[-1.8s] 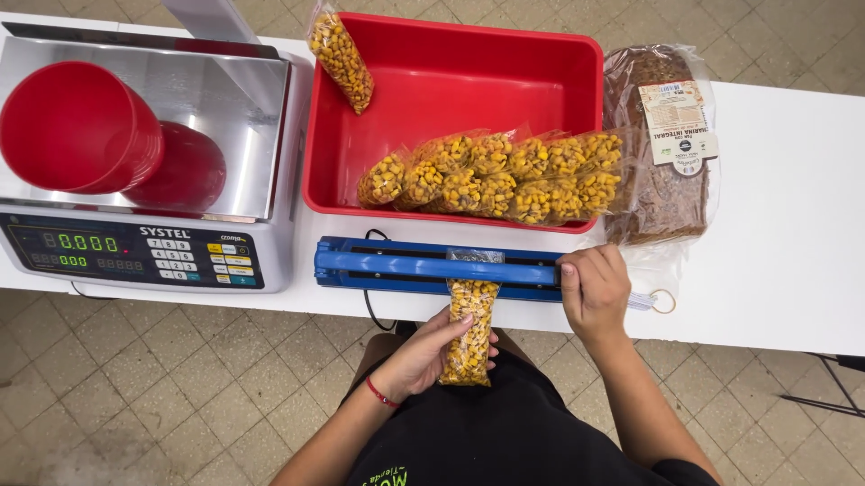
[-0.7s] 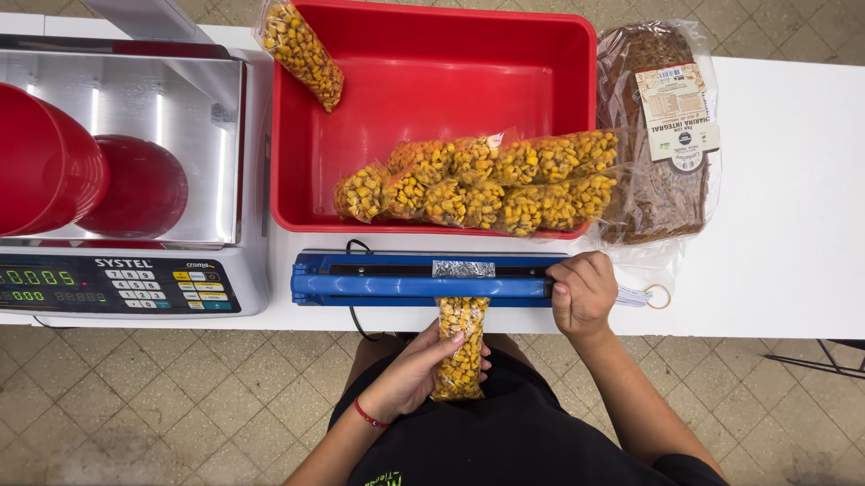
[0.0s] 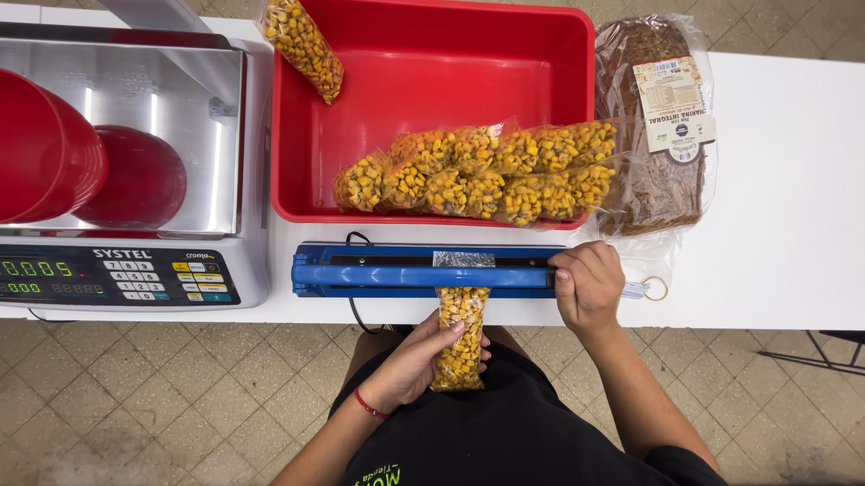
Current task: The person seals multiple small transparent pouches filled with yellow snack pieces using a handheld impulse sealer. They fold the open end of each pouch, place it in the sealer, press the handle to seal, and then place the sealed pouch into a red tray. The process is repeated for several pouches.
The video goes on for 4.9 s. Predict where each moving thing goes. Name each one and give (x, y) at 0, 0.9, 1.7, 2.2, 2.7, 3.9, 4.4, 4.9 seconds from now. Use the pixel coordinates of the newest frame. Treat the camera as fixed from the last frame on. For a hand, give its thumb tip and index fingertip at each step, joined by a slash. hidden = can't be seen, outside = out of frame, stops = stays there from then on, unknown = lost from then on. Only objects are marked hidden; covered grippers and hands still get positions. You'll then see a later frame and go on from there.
clear pouch of yellow snacks: (459, 333) (456, 337) (455, 336) (454, 333) (468, 335) (483, 331) (486, 341) (466, 338)
small white paper label: hidden hidden hidden hidden hidden (629, 288) (619, 334) (508, 342)
left hand: (461, 326)/(475, 312) (459, 325)/(472, 316) (458, 326)/(471, 315) (463, 335)/(472, 314) (484, 369)/(481, 310) (469, 333)/(480, 321) (482, 345)/(482, 343) (466, 344)/(463, 350)
right hand: (564, 272)/(553, 267) (481, 276)/(472, 243) (494, 280)/(485, 264) (477, 281)/(476, 275) (577, 289)/(583, 272) (659, 289)/(649, 298) (632, 330)/(648, 318) (519, 338)/(517, 353)

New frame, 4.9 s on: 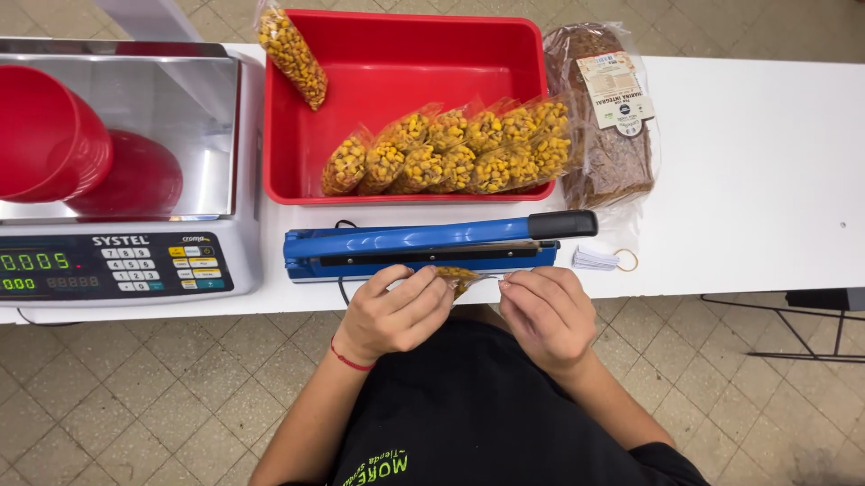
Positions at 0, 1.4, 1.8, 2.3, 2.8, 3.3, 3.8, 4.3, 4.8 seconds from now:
clear pouch of yellow snacks: (454, 282) (450, 292) (452, 292) (451, 295) (456, 297) (457, 299) (448, 309) (451, 323) (441, 312)
small white paper label: (492, 277) (465, 288) (464, 279) (455, 285) (453, 293) (452, 301) (450, 309) (443, 279) (439, 257)
left hand: (454, 287)/(452, 295) (446, 285)/(443, 293) (448, 287)/(442, 292) (451, 292)/(446, 296) (455, 297)/(452, 303) (462, 302)/(454, 303) (441, 312)/(442, 309) (459, 346)/(465, 295) (445, 314)/(448, 298)
right hand: (501, 273)/(501, 284) (485, 274)/(479, 282) (483, 276)/(480, 286) (472, 285)/(464, 290) (470, 298)/(464, 295) (472, 299)/(463, 296) (468, 308)/(462, 310) (466, 313)/(455, 309) (541, 224)/(538, 206)

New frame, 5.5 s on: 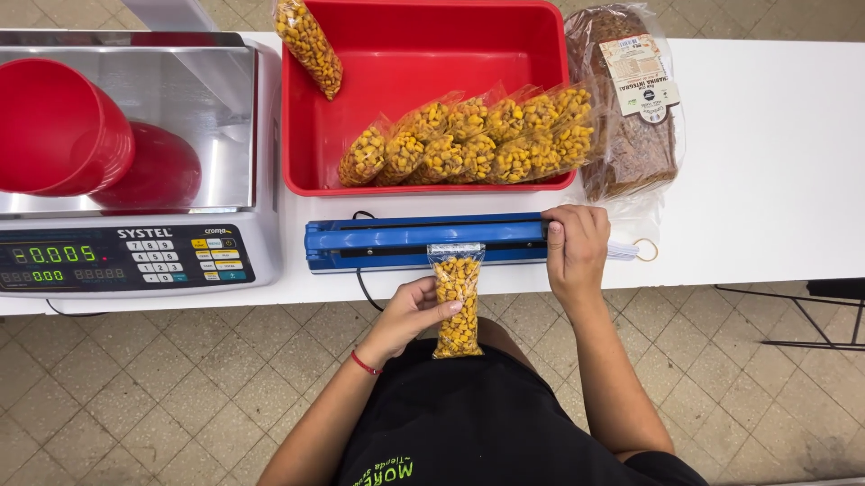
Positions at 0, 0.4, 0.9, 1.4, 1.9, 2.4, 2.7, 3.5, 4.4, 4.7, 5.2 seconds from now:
clear pouch of yellow snacks: (457, 304) (456, 303) (457, 305) (456, 306) (456, 307) (457, 302) (457, 300) (458, 302) (369, 248) (315, 29) (345, 57)
left hand: (465, 303)/(465, 290) (463, 302)/(460, 278) (463, 305)/(457, 268) (461, 305)/(458, 270) (463, 304)/(459, 268) (463, 304)/(461, 271) (463, 303)/(461, 271) (464, 306)/(461, 275) (390, 269)/(356, 203) (337, 33)/outside (356, 42)/(323, 35)
right hand: (557, 222)/(542, 216) (554, 228)/(541, 216) (557, 230)/(541, 217) (557, 230)/(542, 217) (557, 226)/(543, 214) (554, 290)/(553, 264) (482, 284)/(476, 233) (485, 242)/(493, 215) (518, 307)/(511, 302) (464, 341)/(456, 333) (475, 291)/(466, 289)

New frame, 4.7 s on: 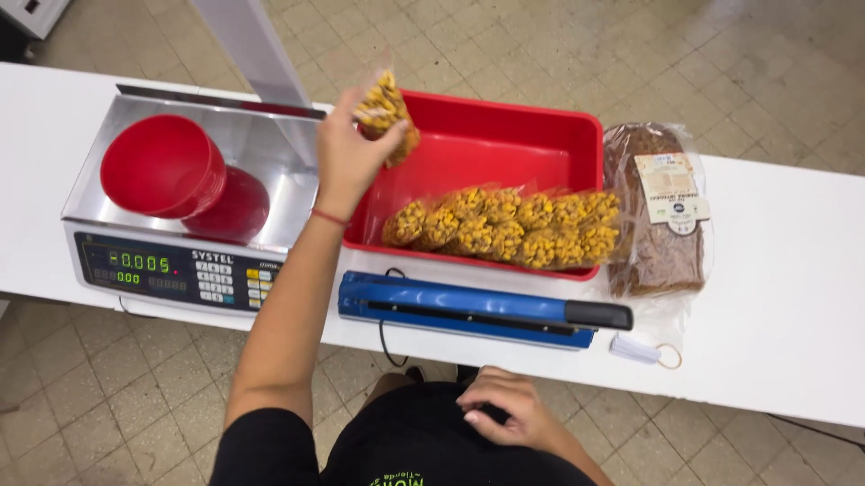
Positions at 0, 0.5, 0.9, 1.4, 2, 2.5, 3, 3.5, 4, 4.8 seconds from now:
clear pouch of yellow snacks: (387, 116) (408, 135) (411, 121) stops
clear pouch of yellow snacks: (404, 223) (404, 223) (404, 223) (409, 221) (367, 196) (431, 368) (488, 352) (506, 360) (506, 355) (494, 378)
left hand: (403, 125)/(377, 77) (418, 127)/(393, 119) (417, 121)/(386, 89) (416, 251)/(426, 185) (392, 225)/(375, 177) (450, 418)/(446, 343) (501, 391)/(490, 337) (512, 383)/(514, 341) (522, 369)/(518, 352) (509, 427)/(509, 355)
right hand: (465, 411)/(459, 401) (485, 363)/(477, 359) (483, 361)/(473, 356) (470, 364)/(460, 360) (444, 390)/(441, 387) (463, 407)/(475, 356) (479, 375)/(491, 336) (556, 382)/(573, 349) (528, 363)/(533, 351) (506, 383)/(508, 382)

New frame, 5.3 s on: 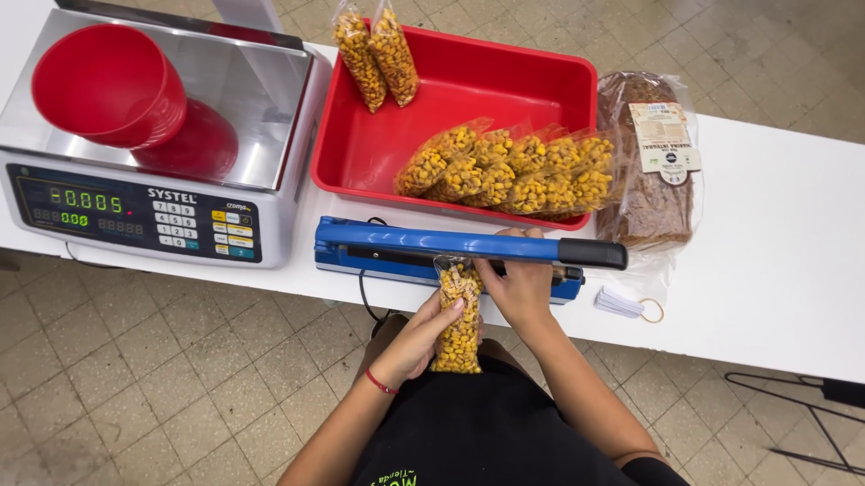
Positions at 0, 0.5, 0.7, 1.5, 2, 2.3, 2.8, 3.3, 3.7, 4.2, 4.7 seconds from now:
left hand: (466, 305)/(468, 282) (457, 293)/(461, 285) (455, 291)/(461, 284) stops
right hand: (475, 248)/(489, 254) (484, 273)/(480, 259) (462, 296)/(435, 255) (546, 296)/(541, 246) (562, 249)/(556, 252) (560, 255)/(549, 256) (560, 255)/(550, 256) (560, 253)/(550, 255) (560, 253)/(551, 255) (617, 245)/(585, 240) (470, 258)/(467, 235)

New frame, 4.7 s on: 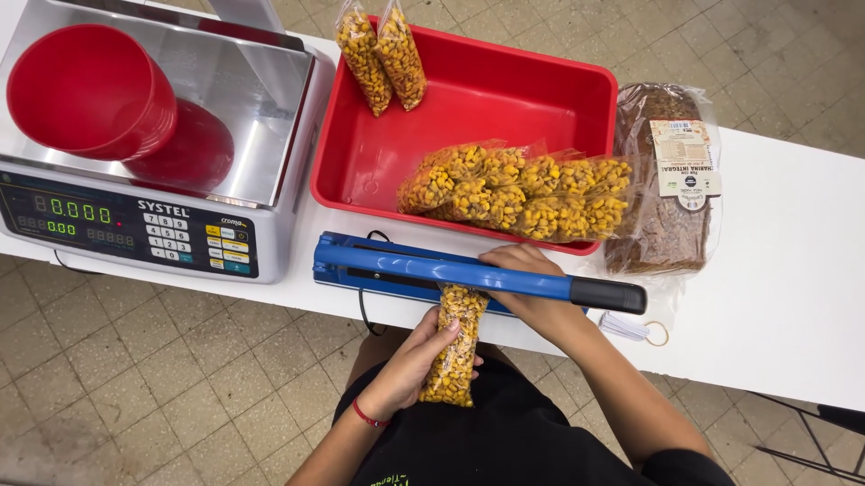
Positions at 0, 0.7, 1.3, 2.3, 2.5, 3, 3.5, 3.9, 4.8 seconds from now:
clear pouch of yellow snacks: (456, 343) (453, 344) (460, 343) (490, 323) (495, 325) (498, 322) (559, 354) (588, 350) (592, 346)
left hand: (458, 323)/(467, 305) (456, 323)/(464, 305) (469, 355)/(469, 308) (478, 324)/(493, 314) (483, 327)/(496, 319) (486, 328)/(499, 320) (545, 358)/(557, 352) (574, 355)/(588, 350) (583, 345)/(596, 341)
right hand: (479, 287)/(477, 261) (488, 283)/(485, 270) (509, 301)/(508, 287) (657, 339)/(656, 325) (653, 335)/(649, 322) (618, 314)/(625, 311) (610, 308)/(616, 301) (620, 308)/(619, 298) (637, 319)/(639, 313)

